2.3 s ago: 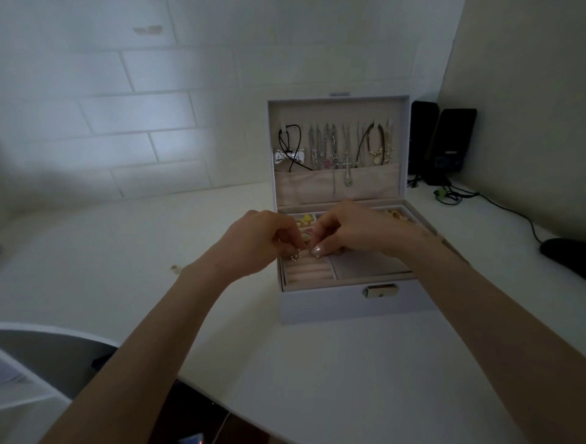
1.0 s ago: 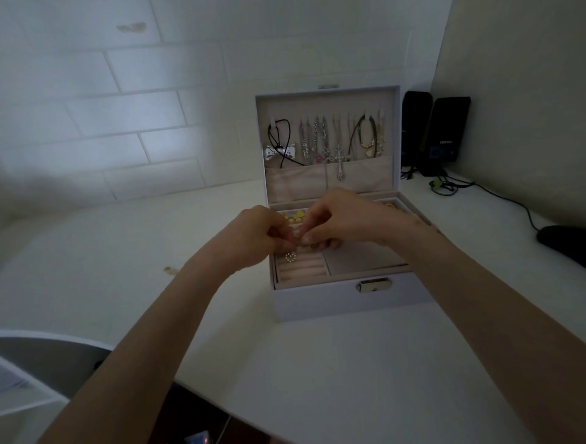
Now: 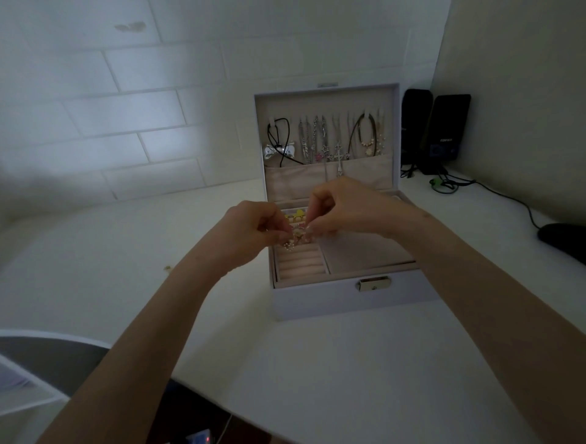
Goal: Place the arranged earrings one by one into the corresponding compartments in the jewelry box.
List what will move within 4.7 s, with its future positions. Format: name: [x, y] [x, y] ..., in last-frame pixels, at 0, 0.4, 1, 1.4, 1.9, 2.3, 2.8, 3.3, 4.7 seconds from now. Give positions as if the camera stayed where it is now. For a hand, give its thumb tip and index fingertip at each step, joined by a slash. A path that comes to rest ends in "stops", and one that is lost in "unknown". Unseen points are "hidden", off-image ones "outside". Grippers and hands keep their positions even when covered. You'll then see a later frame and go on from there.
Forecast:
gold flower earring: [289, 244] [292, 254] [289, 250] [289, 249] [292, 252] [296, 228] [295, 251] [295, 251] [287, 256]
left hand: [290, 236]/[292, 235] [293, 245]/[293, 241] [292, 244]/[292, 240] [290, 245]/[293, 241] [297, 243]/[294, 239] [295, 220]/[292, 223] [290, 242]/[288, 239] [290, 244]/[289, 238] [286, 241]/[304, 240]
right hand: [305, 231]/[308, 225] [303, 248]/[298, 242] [301, 243]/[297, 239] [302, 242]/[298, 238] [306, 240]/[299, 238] [294, 239]/[294, 234] [294, 248]/[303, 259] [294, 249]/[308, 256] [304, 224]/[297, 221]

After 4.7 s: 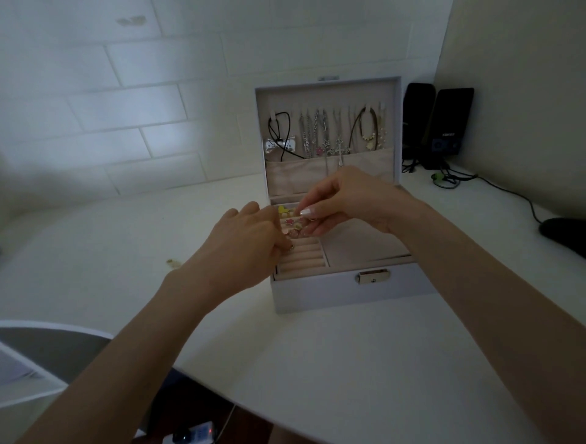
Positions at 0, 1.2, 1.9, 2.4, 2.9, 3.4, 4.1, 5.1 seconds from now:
gold flower earring: hidden hidden [307, 210] [314, 210] [311, 233] [312, 239] [310, 237] [315, 238]
left hand: [286, 235]/[304, 234] [303, 221]/[300, 211] [304, 214]/[303, 208] [314, 213]/[310, 209] [311, 236]/[306, 228] [308, 240]/[307, 235] [309, 239]/[308, 234] [315, 241]/[306, 240]
right hand: [304, 218]/[297, 215] [309, 225]/[300, 204] [309, 219]/[299, 193] [315, 218]/[316, 206] [319, 231]/[314, 229] [307, 246]/[312, 237] [318, 234]/[311, 232] [323, 236]/[317, 233]

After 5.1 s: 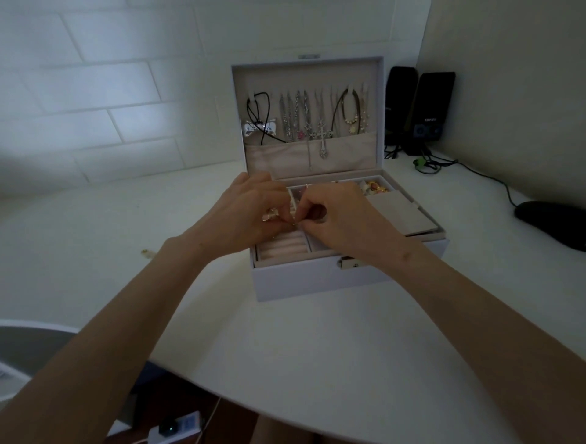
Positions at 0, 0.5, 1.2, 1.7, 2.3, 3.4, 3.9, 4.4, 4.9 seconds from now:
pale drop earring: [147, 254] [147, 254] [147, 254] [147, 254] [147, 254] [154, 251] [152, 233] [257, 224] [282, 234]
pale drop earring: hidden hidden hidden hidden hidden [165, 259] [160, 223] [282, 214] [295, 214]
left hand: [296, 227]/[288, 226] [284, 226]/[287, 230] [247, 225]/[276, 231] [243, 227]/[275, 229] [255, 227]/[283, 218] [155, 247]/[146, 247] [158, 232]/[151, 228] [256, 227]/[260, 210] [279, 235]/[283, 215]
right hand: [305, 222]/[299, 219] [301, 229]/[293, 230] [314, 215]/[294, 223] [311, 214]/[287, 218] [309, 212]/[284, 212] [173, 247]/[174, 237] [174, 219]/[173, 219] [287, 215]/[290, 210] [300, 210]/[292, 212]

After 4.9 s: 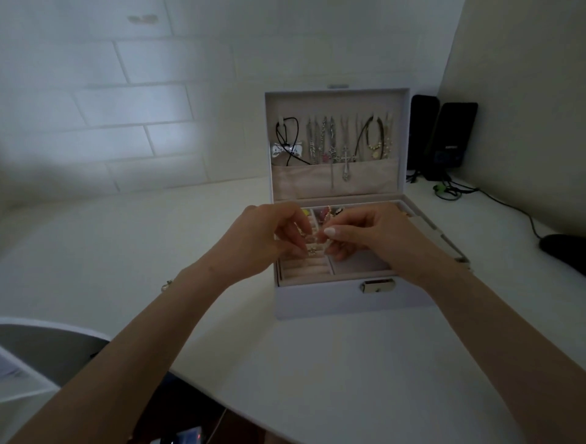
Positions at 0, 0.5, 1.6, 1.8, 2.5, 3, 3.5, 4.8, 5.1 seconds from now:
pale drop earring: [306, 254] [303, 261] [297, 266] stops
pale drop earring: [320, 235] [322, 244] [307, 264] [307, 264] [313, 267] stops
gold hoop earring: [167, 287] [167, 287] [167, 287] [167, 287] [167, 287] [167, 287] [167, 287] [300, 235] [306, 208]
gold hoop earring: [184, 282] [184, 282] [184, 282] [184, 282] [184, 282] [184, 282] [184, 282] [310, 238] [317, 236]
left hand: [303, 254]/[307, 235] [298, 257]/[308, 252] [297, 257]/[302, 255] [296, 259]/[301, 254] [298, 258]/[302, 251] [296, 268]/[295, 271] [173, 270]/[159, 266] [297, 238]/[302, 232] [308, 209]/[308, 207]
right hand: [325, 232]/[318, 233] [323, 243]/[326, 241] [303, 264]/[304, 259] [302, 264]/[305, 256] [319, 248]/[306, 248] [323, 259]/[305, 253] [197, 272]/[185, 264] [317, 250]/[308, 238] [322, 242]/[317, 237]

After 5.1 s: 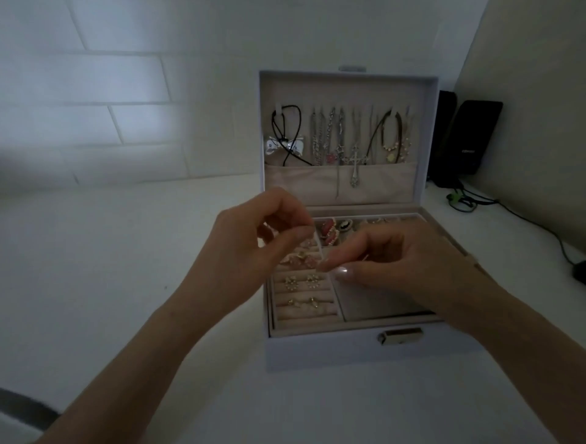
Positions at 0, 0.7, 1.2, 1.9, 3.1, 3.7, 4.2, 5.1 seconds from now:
gold hoop earring: [311, 229] [304, 242] [302, 244] [304, 246] hidden hidden hidden hidden
gold hoop earring: [325, 270] [314, 307] [308, 311] [302, 318] [322, 311] [319, 301] [319, 292] [314, 279]
left hand: [313, 229]/[313, 228] [310, 246]/[303, 242] [308, 244]/[303, 241] [309, 247]/[303, 242] [311, 263]/[309, 258] [325, 308]/[315, 292] [333, 315]/[315, 300] [313, 282]/[314, 286]
right hand: [331, 275]/[325, 269] [313, 313]/[306, 309] [303, 309]/[294, 312] [287, 315]/[290, 316] [318, 316]/[324, 314] [318, 310]/[321, 301] [314, 304]/[324, 297] [316, 285]/[309, 279]

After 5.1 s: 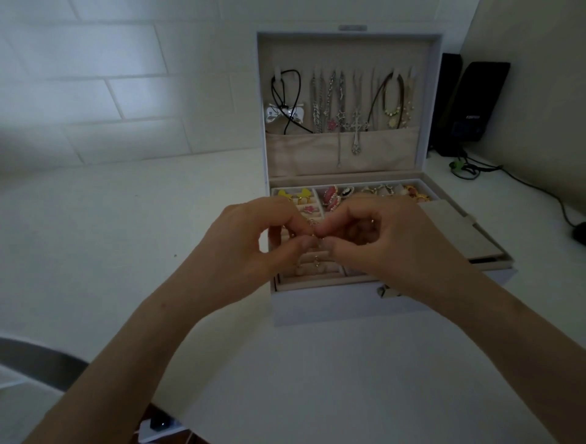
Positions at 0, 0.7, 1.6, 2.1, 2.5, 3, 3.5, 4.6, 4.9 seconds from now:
gold hoop earring: hidden hidden [295, 230] hidden hidden hidden hidden [287, 217] [279, 213]
gold hoop earring: [317, 236] [315, 224] [318, 230] [320, 222] [327, 218] [323, 223] [325, 221] [317, 218] [316, 232]
left hand: [316, 238]/[317, 244] [322, 228]/[321, 232] [330, 243]/[319, 235] [325, 231]/[320, 227] [325, 227]/[330, 223] [324, 226]/[323, 226] [324, 229]/[325, 225] [324, 225]/[324, 216] [323, 244]/[327, 229]
right hand: [319, 244]/[311, 237] [321, 226]/[321, 221] [327, 233]/[320, 221] [319, 232]/[319, 219] [325, 224]/[321, 212] [318, 231]/[326, 222] [326, 223]/[327, 217] [327, 219]/[318, 205] [326, 230]/[321, 225]

